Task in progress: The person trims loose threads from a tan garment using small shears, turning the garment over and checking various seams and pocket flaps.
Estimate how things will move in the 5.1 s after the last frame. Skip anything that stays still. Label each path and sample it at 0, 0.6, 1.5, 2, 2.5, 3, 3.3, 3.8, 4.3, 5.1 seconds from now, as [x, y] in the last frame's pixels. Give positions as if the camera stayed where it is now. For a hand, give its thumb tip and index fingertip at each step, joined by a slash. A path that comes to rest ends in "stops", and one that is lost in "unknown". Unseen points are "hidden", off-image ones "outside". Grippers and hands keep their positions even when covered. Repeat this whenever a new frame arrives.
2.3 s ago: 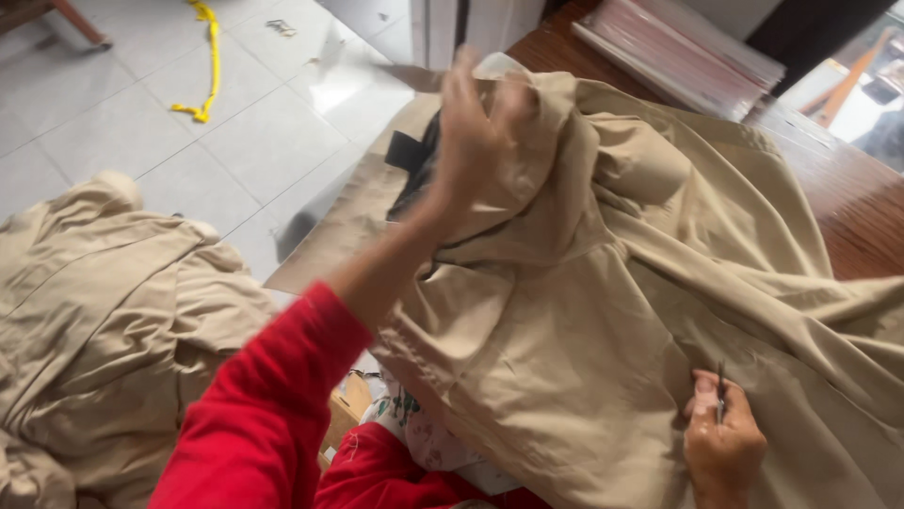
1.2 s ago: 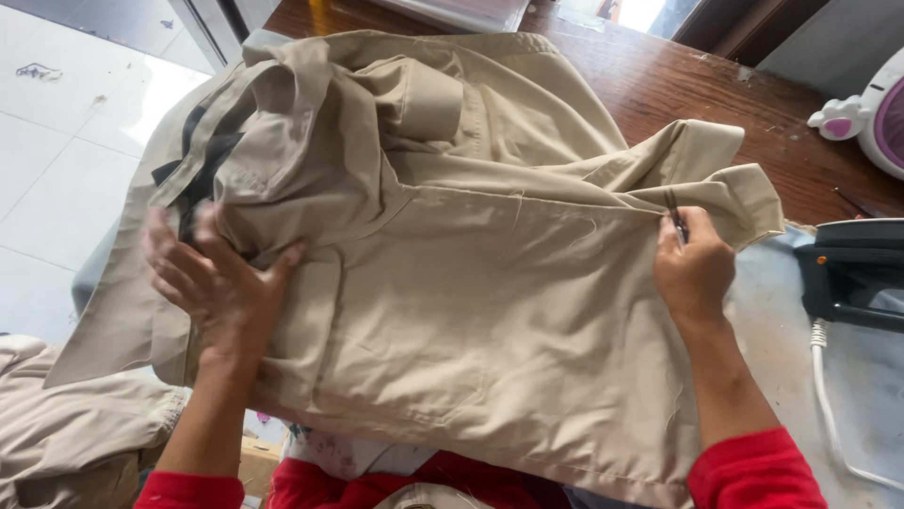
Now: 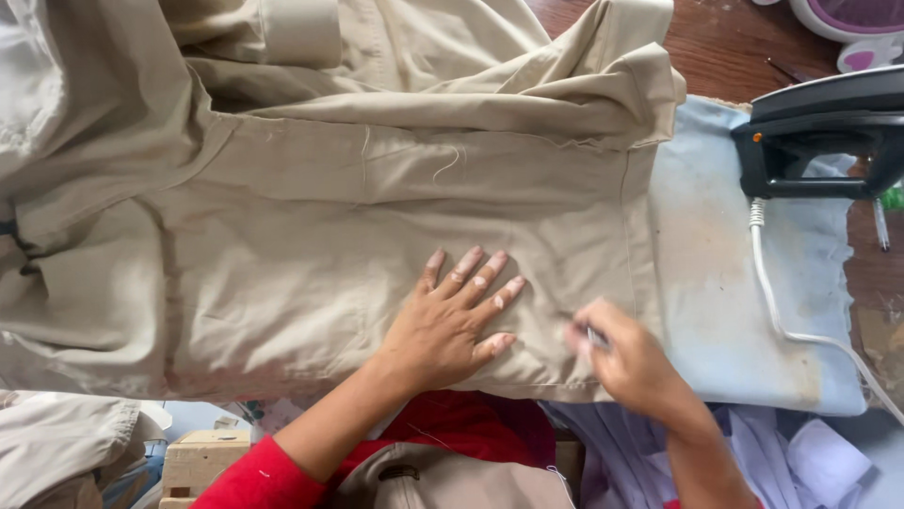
tan shirt with black lining: [304, 184] [319, 193] [312, 187] [327, 187] [324, 188] [309, 189] [311, 184] [303, 179] stops
small black thread shears: [588, 331] [684, 344] [665, 214] [644, 88] [697, 77] [519, 59] [526, 86] [509, 95] [498, 122] [471, 131]
left hand: [516, 352]/[522, 293] [513, 351]/[521, 295] [514, 354]/[523, 295] [543, 225]/[557, 192] [430, 142]/[445, 115] [455, 182]/[445, 142] [433, 145]/[429, 143] [431, 168]/[424, 164] [393, 112]/[399, 121] [436, 168]/[429, 128]
right hand: [578, 356]/[584, 356] [665, 358]/[657, 338] [640, 229]/[616, 241] [629, 103]/[618, 110] [671, 81]/[662, 91] [506, 73]/[483, 92] [518, 88]/[489, 107] [510, 89]/[475, 119] [498, 113]/[467, 119] [463, 155]/[453, 130]

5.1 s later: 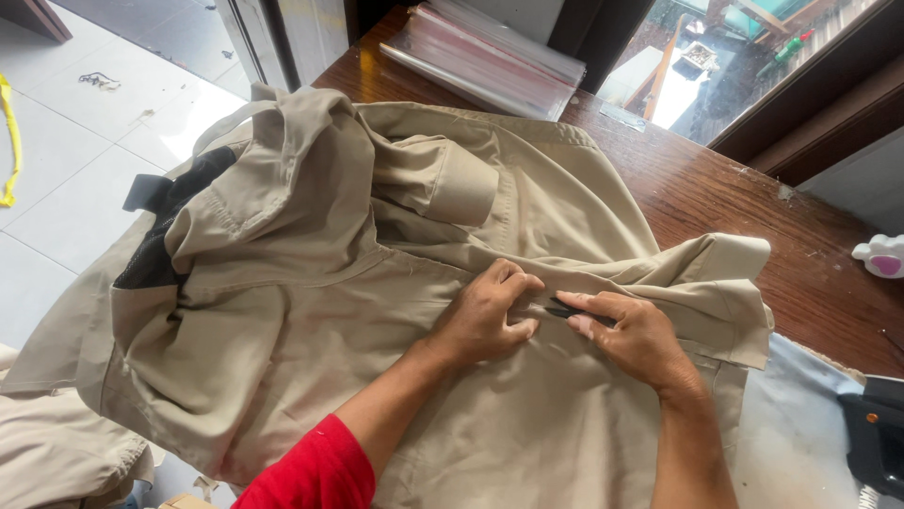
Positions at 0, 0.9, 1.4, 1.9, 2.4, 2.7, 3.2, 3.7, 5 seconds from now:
small black thread shears: [576, 312] [592, 283] [590, 308] [565, 314] [562, 312] [583, 305] [589, 312] [565, 311] [528, 282]
left hand: [534, 333]/[539, 298] [529, 337]/[537, 289] [543, 307]/[544, 307] [544, 301]/[530, 313] [538, 300]/[529, 313] [546, 315]/[541, 318] [545, 303]/[541, 303] [545, 302]/[540, 304] [471, 277]/[470, 272]
right hand: [563, 330]/[560, 305] [576, 307]/[581, 272] [570, 331]/[569, 296] [568, 331]/[560, 313] [574, 331]/[562, 314] [575, 324]/[572, 301] [577, 333]/[572, 304] [563, 334]/[558, 311] [520, 291]/[528, 266]

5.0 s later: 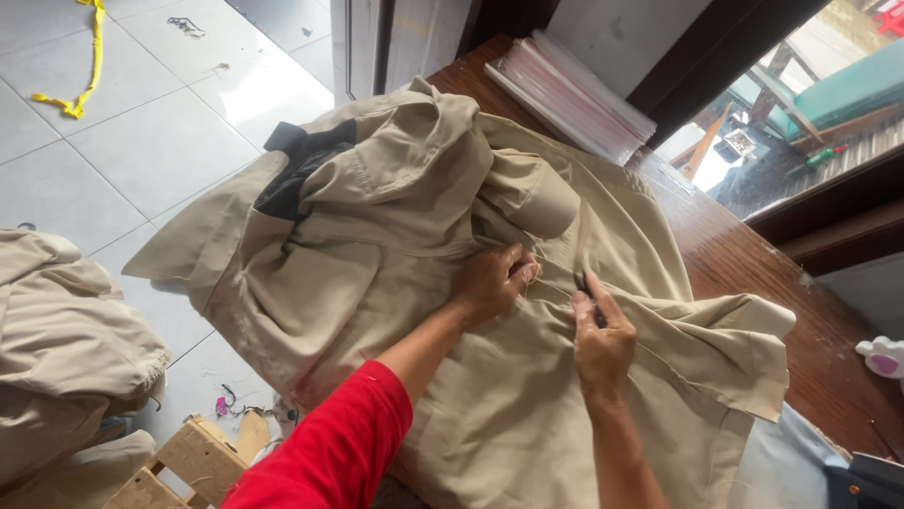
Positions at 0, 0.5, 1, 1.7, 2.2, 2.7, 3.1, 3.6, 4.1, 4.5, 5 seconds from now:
small black thread shears: [588, 294] [543, 295] [542, 288] [569, 285] [567, 285] [561, 292] [511, 256] [529, 255] [509, 266] [515, 263] [516, 262]
left hand: [539, 278]/[536, 274] [534, 270]/[533, 269] [535, 268]/[533, 266] [486, 241]/[491, 244] [477, 265]/[487, 266] [482, 251]/[476, 258] [476, 237]/[477, 235] [490, 263]/[488, 261] [474, 228]/[478, 231] [474, 245]/[477, 239] [479, 243]/[478, 242]
right hand: [580, 300]/[591, 280] [544, 306]/[546, 281] [544, 299]/[544, 275] [568, 296]/[580, 277] [564, 297]/[576, 279] [555, 304]/[562, 282] [509, 265]/[515, 245] [526, 270]/[532, 255] [508, 279]/[511, 259] stops

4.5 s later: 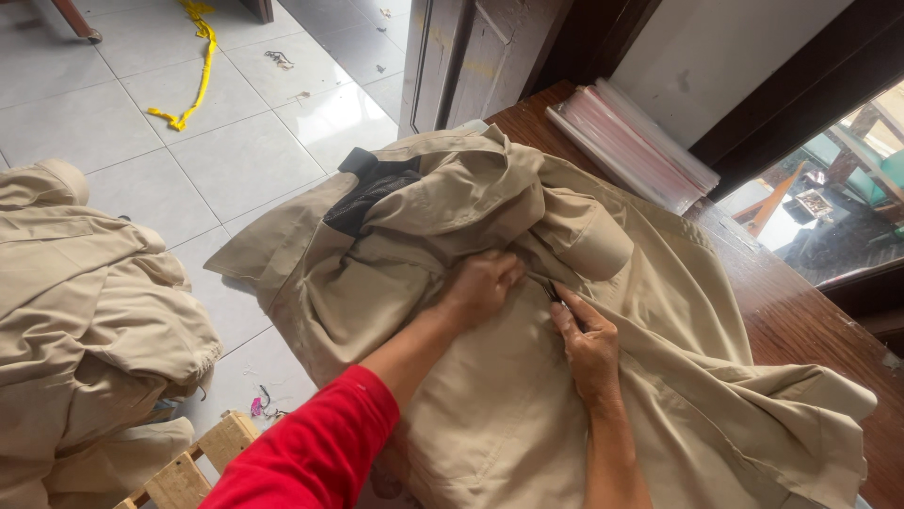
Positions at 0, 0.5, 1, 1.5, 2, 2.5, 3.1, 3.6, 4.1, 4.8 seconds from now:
tan shirt with black lining: [534, 318] [533, 318] [531, 316] [532, 316] [531, 318] [529, 317] [530, 318] [528, 315] [522, 309] [479, 299]
small black thread shears: [558, 297] [559, 296] [538, 291] [529, 288] [543, 285] [555, 283] [550, 285] [516, 287] [509, 274] [522, 265]
left hand: [518, 275]/[522, 270] [524, 273]/[523, 273] [524, 267]/[524, 272] [526, 267]/[525, 274] [498, 240]/[506, 239] [481, 250]/[487, 242] [496, 276]/[498, 267] [487, 256]/[493, 258] [490, 257]/[496, 265] [252, 376]/[256, 384]
right hand: [553, 310]/[558, 292] [552, 308]/[558, 289] [536, 304]/[538, 285] [533, 303]/[533, 284] [541, 299]/[546, 276] [551, 294]/[560, 275] [547, 296]/[556, 276] [517, 302]/[523, 278] [514, 288]/[517, 271] [525, 284]/[531, 263]

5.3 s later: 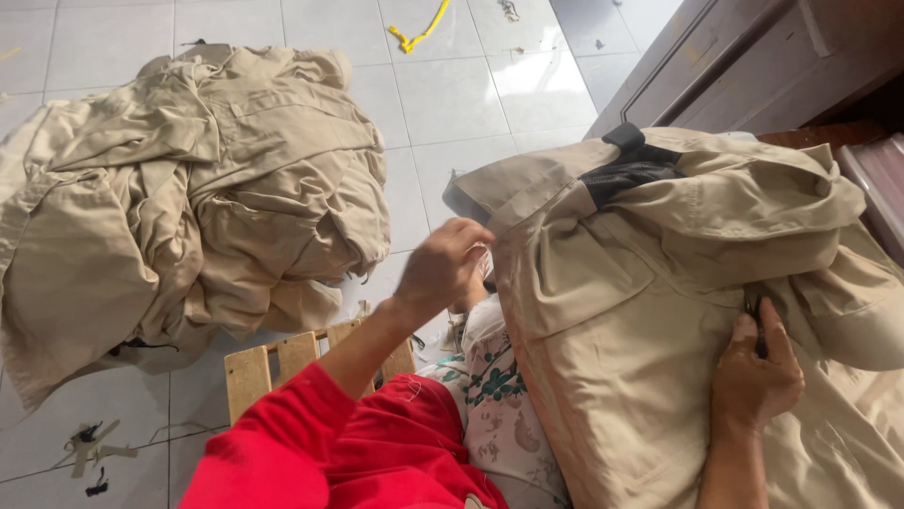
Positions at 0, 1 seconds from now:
left hand: [481, 254]/[486, 251] [416, 304]/[407, 304]

